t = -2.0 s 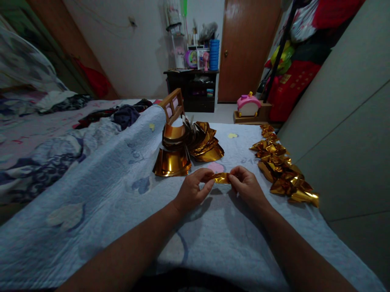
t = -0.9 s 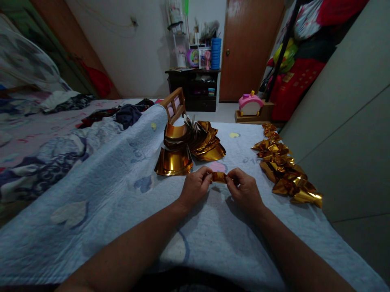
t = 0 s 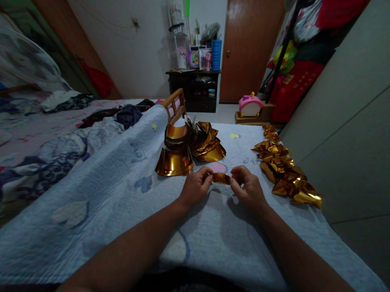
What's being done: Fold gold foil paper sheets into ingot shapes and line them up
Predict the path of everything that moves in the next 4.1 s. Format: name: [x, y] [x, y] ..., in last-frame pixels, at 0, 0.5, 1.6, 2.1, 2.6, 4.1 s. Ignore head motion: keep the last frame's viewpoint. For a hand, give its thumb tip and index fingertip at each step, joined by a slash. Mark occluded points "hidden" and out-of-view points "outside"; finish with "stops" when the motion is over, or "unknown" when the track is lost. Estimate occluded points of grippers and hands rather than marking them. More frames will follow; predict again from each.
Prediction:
folded gold foil ingot: [221, 178] [227, 172] hidden [307, 195] stops
left hand: [212, 176]/[214, 178] [215, 177]/[215, 170] [196, 161]/[196, 157] [183, 158]/[187, 155] [188, 168]/[189, 163] [191, 168]/[186, 162]
right hand: [230, 180]/[231, 178] [238, 173]/[238, 175] [298, 161]/[299, 157] [249, 169]/[246, 169] [246, 171]/[242, 173] [245, 173]/[242, 174]

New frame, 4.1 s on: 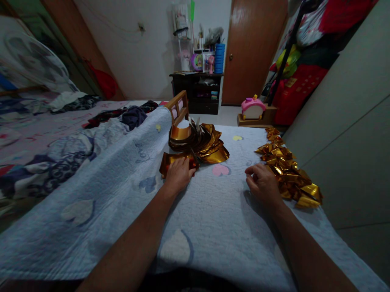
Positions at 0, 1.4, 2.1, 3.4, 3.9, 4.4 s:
gold foil paper sheet: [179, 161] [180, 161] [223, 175] [223, 195] stops
left hand: [194, 169]/[190, 163] [185, 160]/[185, 161] [214, 171]/[213, 163] [213, 183]/[216, 174] [217, 189]/[220, 186] [217, 186]/[215, 189]
right hand: [249, 175]/[246, 176] [248, 176]/[245, 177] [235, 190]/[228, 177] [232, 201]/[222, 196] [233, 197]/[234, 206] [231, 192]/[232, 196]

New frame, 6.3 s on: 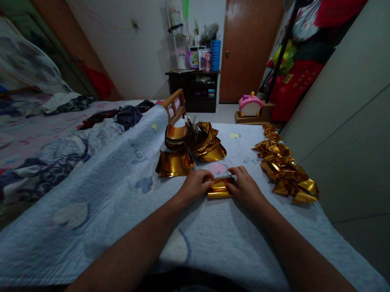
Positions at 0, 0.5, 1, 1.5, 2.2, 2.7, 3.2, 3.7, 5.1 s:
left hand: [212, 184]/[214, 183] [218, 180]/[216, 180] [218, 177]/[216, 179] [217, 177]/[216, 179] [217, 175]/[216, 179] [216, 175]/[215, 180] [216, 176]/[216, 180] [216, 176]/[215, 181] [210, 179]/[213, 177]
right hand: [230, 183]/[227, 172] [229, 179]/[230, 182] [230, 177]/[232, 181] [230, 177]/[232, 182] [229, 177]/[233, 183] [231, 175]/[235, 183] [231, 177]/[233, 182] [231, 177]/[234, 182] [231, 179]/[231, 183]

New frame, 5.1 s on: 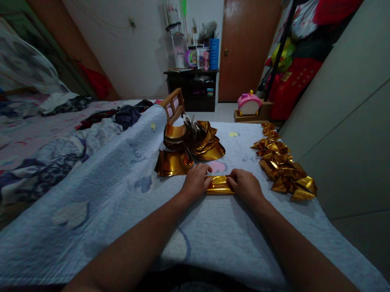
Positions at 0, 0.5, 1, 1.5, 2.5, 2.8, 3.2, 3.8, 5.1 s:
left hand: [209, 178]/[212, 175] [211, 181]/[217, 187] [217, 186]/[216, 184] [217, 194]/[216, 184] unknown
right hand: [230, 177]/[230, 181] [231, 178]/[227, 178] [226, 182]/[224, 183] [221, 187]/[224, 183] [219, 188]/[223, 182] [220, 187]/[223, 180] [221, 191]/[220, 169] [239, 191]/[234, 167] [217, 190]/[215, 192]

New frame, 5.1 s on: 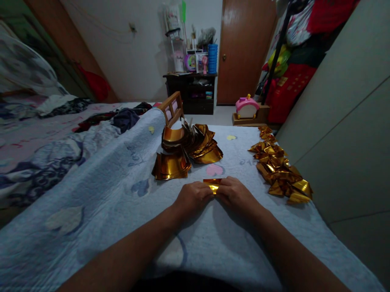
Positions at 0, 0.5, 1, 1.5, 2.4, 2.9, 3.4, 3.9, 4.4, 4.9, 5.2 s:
left hand: [214, 195]/[213, 196] [213, 195]/[210, 196] [213, 195]/[211, 196] [206, 195]/[205, 193] [211, 194]/[210, 196] [210, 192]/[209, 195] [209, 192]/[208, 195] [209, 192]/[208, 194] [209, 192]/[208, 193] [209, 191]/[208, 194] [211, 198]/[207, 198]
right hand: [214, 194]/[212, 196] [234, 193]/[236, 199] [224, 195]/[223, 198] [228, 195]/[226, 200] [228, 193]/[227, 198] [229, 191]/[228, 195] [229, 192]/[228, 194] [229, 191]/[228, 194] [228, 191]/[228, 194] [228, 195]/[228, 195] [230, 196]/[230, 200]

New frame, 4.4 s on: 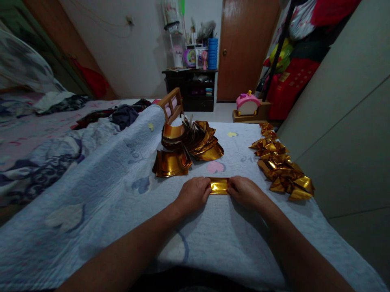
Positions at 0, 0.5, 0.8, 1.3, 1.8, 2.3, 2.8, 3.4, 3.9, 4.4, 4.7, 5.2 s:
left hand: [210, 189]/[209, 190] [211, 188]/[209, 191] [212, 195]/[208, 195] [211, 189]/[208, 193] [210, 188]/[208, 190] [210, 189]/[207, 190] [212, 190]/[214, 189] [216, 199]/[217, 198] [210, 190]/[209, 192] stops
right hand: [230, 188]/[229, 191] [229, 192]/[229, 192] [231, 193]/[231, 197] [229, 189]/[229, 193] [229, 188]/[229, 192] [229, 188]/[229, 192] [232, 189]/[231, 187] [224, 187]/[222, 191] [216, 187]/[218, 186] [219, 188]/[219, 172] [230, 188]/[231, 166] [239, 185]/[233, 173]

